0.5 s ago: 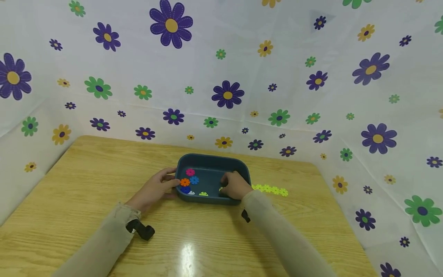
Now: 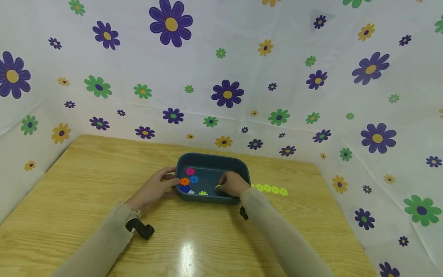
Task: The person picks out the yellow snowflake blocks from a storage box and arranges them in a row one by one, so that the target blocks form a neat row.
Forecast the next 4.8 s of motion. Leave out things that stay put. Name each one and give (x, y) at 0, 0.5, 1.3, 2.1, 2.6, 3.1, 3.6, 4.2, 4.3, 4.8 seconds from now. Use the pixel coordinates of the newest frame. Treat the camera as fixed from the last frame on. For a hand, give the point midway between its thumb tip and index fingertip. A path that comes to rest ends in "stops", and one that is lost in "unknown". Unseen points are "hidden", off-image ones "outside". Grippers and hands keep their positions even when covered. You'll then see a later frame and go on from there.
yellow snowflake block: (218, 187) (216, 181) (266, 177) (291, 192) stops
right hand: (219, 186) (219, 177) (268, 173) (294, 189) (294, 187) (263, 170) (223, 178) (211, 186) (209, 186) (205, 191)

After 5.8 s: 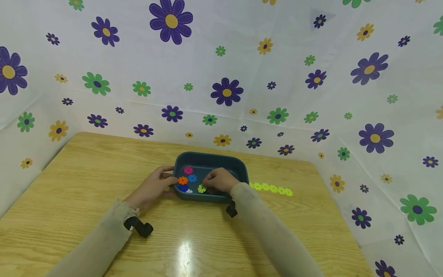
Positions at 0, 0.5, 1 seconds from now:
yellow snowflake block: (202, 189) (210, 179) (246, 172)
right hand: (205, 184) (213, 174) (249, 169)

